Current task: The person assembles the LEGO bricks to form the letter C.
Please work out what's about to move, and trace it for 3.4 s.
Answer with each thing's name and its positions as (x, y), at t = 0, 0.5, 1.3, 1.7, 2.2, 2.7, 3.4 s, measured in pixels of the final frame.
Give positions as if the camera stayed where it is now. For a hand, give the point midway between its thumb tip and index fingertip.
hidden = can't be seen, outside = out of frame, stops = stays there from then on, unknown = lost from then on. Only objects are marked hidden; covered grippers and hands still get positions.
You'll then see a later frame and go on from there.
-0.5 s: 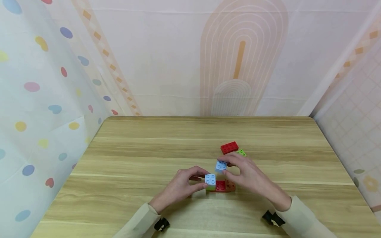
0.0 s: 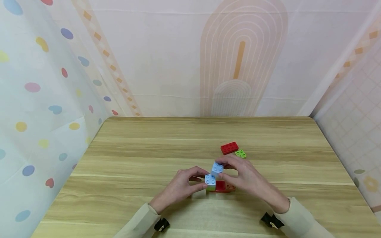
light blue square brick: (217, 169) (214, 172) (211, 176) stops
right hand: (208, 168) (205, 173) (202, 177) (201, 178) (201, 179) (202, 178) (205, 175)

